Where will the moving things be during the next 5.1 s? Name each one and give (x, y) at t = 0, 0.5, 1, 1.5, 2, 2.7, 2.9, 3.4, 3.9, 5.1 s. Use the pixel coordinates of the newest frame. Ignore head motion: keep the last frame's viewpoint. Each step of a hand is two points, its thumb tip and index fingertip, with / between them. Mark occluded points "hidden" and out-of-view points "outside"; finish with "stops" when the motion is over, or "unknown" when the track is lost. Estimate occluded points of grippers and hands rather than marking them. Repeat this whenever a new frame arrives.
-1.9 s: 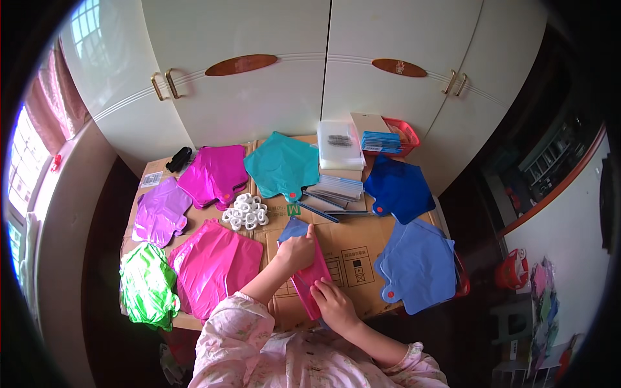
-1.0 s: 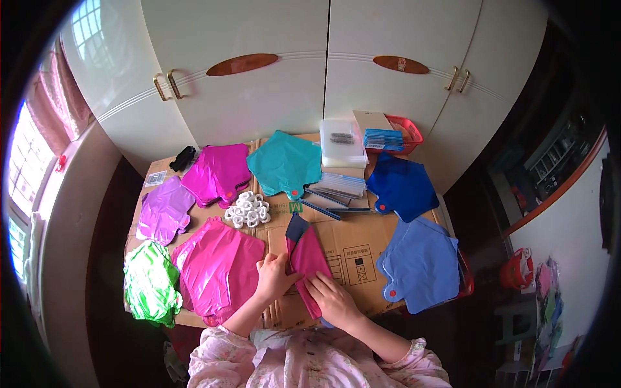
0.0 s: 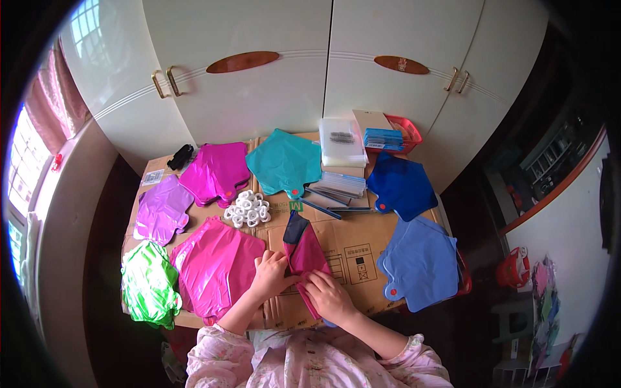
folded stack of pink and blue foil balloons: (309, 264) (307, 264) (307, 265) (307, 263) (308, 264) (307, 265) (308, 267) (313, 279) (323, 288) (324, 293)
left hand: (298, 279)/(286, 267) (292, 271)/(281, 259) (287, 268)/(278, 261) (296, 271)/(284, 256) (293, 278)/(287, 269) (294, 276)/(284, 271) (294, 276)/(287, 270) (295, 282)/(299, 273) (295, 293)/(302, 279) (303, 306)/(303, 284)
right hand: (311, 294)/(307, 282) (311, 294)/(298, 282) (311, 294)/(296, 284) (310, 293)/(298, 280) (310, 292)/(300, 278) (310, 291)/(314, 273) (311, 290)/(321, 270) (312, 291)/(321, 271) (308, 296)/(313, 274) (333, 270)/(324, 255)

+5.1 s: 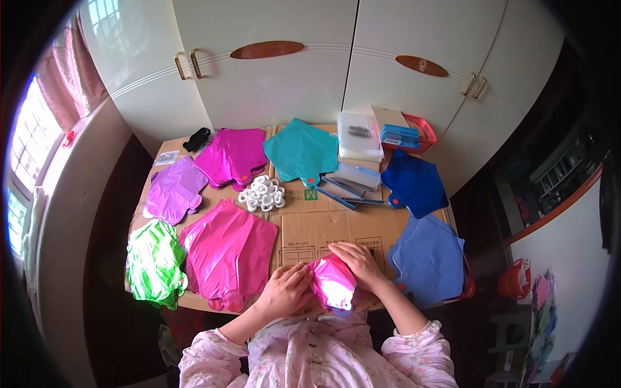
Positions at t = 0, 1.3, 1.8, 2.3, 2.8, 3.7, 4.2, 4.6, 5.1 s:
folded stack of pink and blue foil balloons: (332, 282) (317, 255) (319, 257) (317, 254) (319, 266) (321, 272) (320, 268) (328, 277) (332, 282)
left hand: (310, 295)/(312, 272) (308, 267)/(297, 263) (312, 268)/(299, 266) (314, 266)/(302, 257) (310, 267)/(311, 261) (303, 269)/(308, 263) (304, 270)/(305, 264) (304, 277)/(312, 265) (303, 285)/(311, 268)
right hand: (343, 260)/(335, 245) (321, 285)/(318, 274) (319, 284)/(323, 265) (322, 283)/(331, 261) (324, 282)/(333, 258) (324, 284)/(334, 263) (323, 285)/(326, 268) (322, 287)/(329, 266) (322, 297)/(330, 268)

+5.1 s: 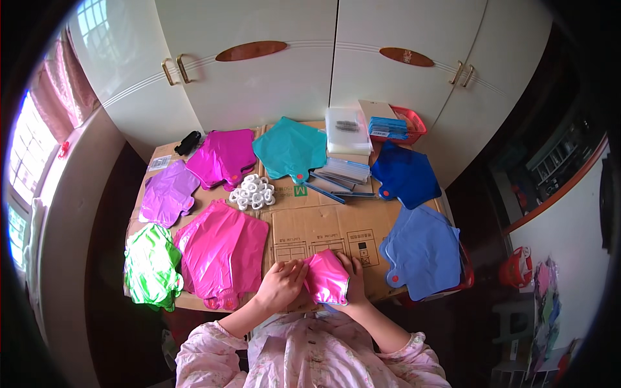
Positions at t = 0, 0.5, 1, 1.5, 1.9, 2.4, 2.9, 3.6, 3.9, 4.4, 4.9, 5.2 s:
folded stack of pink and blue foil balloons: (326, 277) (327, 278) (327, 282) (330, 284) (328, 296) (323, 287) (322, 280) (322, 275) (324, 272) (324, 267) stops
left hand: (297, 281)/(305, 263) (301, 291)/(306, 265) (303, 291)/(306, 267) (310, 299)/(309, 273) (311, 315)/(320, 299) (302, 294)/(301, 292) (301, 282)/(292, 290) (306, 273)/(303, 276) (308, 267)/(310, 269) (306, 259)/(308, 259) stops
right hand: (317, 292)/(323, 264) (342, 261)/(329, 247) (330, 260)/(318, 255) (335, 278)/(319, 273) (341, 294)/(323, 286) (341, 292)/(338, 285) (338, 274)/(344, 272) (335, 266)/(338, 263) (333, 262)/(339, 270) (330, 260)/(335, 264) (339, 250)/(336, 255) (337, 247)/(335, 249)

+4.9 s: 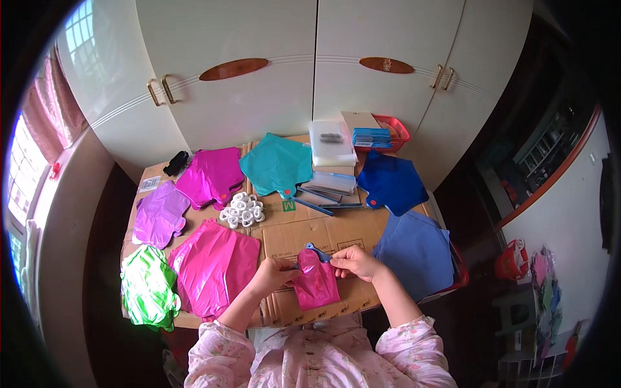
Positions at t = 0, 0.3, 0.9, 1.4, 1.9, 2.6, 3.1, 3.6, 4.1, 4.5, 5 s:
folded stack of pink and blue foil balloons: (315, 278) (316, 277) (315, 276) (314, 279) (318, 288) stops
left hand: (299, 272)/(301, 271) (297, 271)/(298, 271) (299, 270)/(297, 269) (298, 271)/(296, 266) (296, 283)/(296, 278) (299, 302)/(300, 293) (300, 308)/(305, 290) (309, 308)/(305, 278) (295, 311)/(294, 290) (294, 305)/(294, 288) (290, 288)/(287, 265)
right hand: (330, 262)/(328, 267) (328, 258)/(327, 261) (323, 265)/(325, 263) (322, 265)/(322, 265) (329, 265)/(328, 264) (321, 282)/(318, 275) (322, 282)/(318, 277) (324, 288)/(319, 277) (318, 303)/(313, 278) (316, 305)/(314, 277) (312, 308)/(314, 274)

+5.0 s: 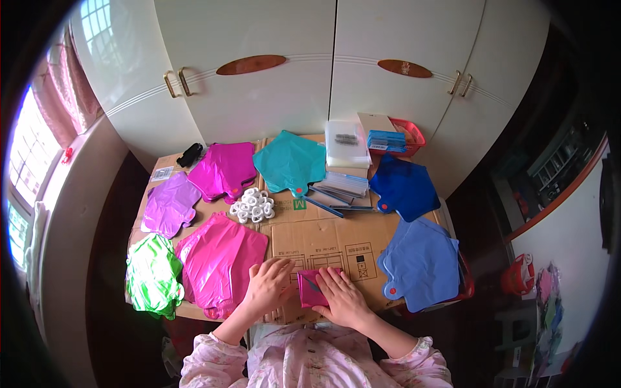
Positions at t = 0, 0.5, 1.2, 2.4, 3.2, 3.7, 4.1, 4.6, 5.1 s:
folded stack of pink and blue foil balloons: (318, 288) (320, 300) (334, 275) (325, 270) (316, 273) (314, 269) (313, 264) stops
left hand: (294, 286)/(294, 263) (289, 296)/(291, 279) (313, 261)/(316, 260) (307, 283)/(302, 260) (295, 287)/(297, 277) (303, 285)/(299, 269) (303, 303)/(309, 289) (315, 322)/(328, 299) (318, 326)/(332, 305)
right hand: (314, 308)/(320, 275) (320, 315)/(324, 289) (341, 279)/(331, 271) (333, 285)/(358, 247) (355, 302)/(332, 298) (316, 289)/(313, 268) (316, 276)/(313, 256) (316, 277)/(313, 258) (312, 281)/(313, 258)

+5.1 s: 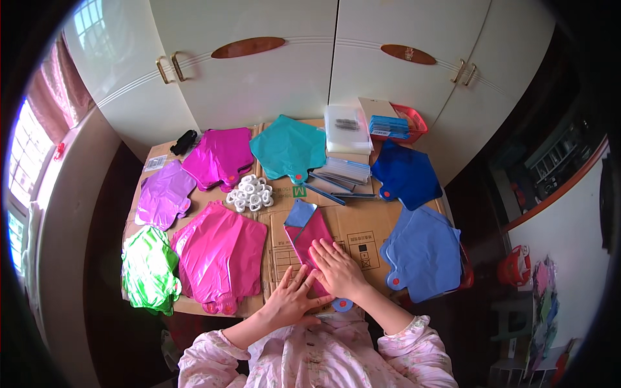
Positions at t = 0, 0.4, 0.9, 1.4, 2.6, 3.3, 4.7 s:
folded stack of pink and blue foil balloons: (313, 252) (314, 251) (318, 252) (318, 252) (323, 264) (325, 269) (336, 281)
left hand: (320, 318)/(334, 297) (305, 278)/(306, 252) (300, 265)/(298, 236) (309, 255)/(295, 234) (309, 266)/(308, 261) (309, 267)/(313, 260) (309, 299)/(317, 261)
right hand: (313, 272)/(314, 248) (313, 272)/(313, 248) (317, 276)/(316, 265) (319, 276)/(317, 267) (331, 277)/(325, 268) (332, 271)/(334, 258) (333, 285)/(335, 259)

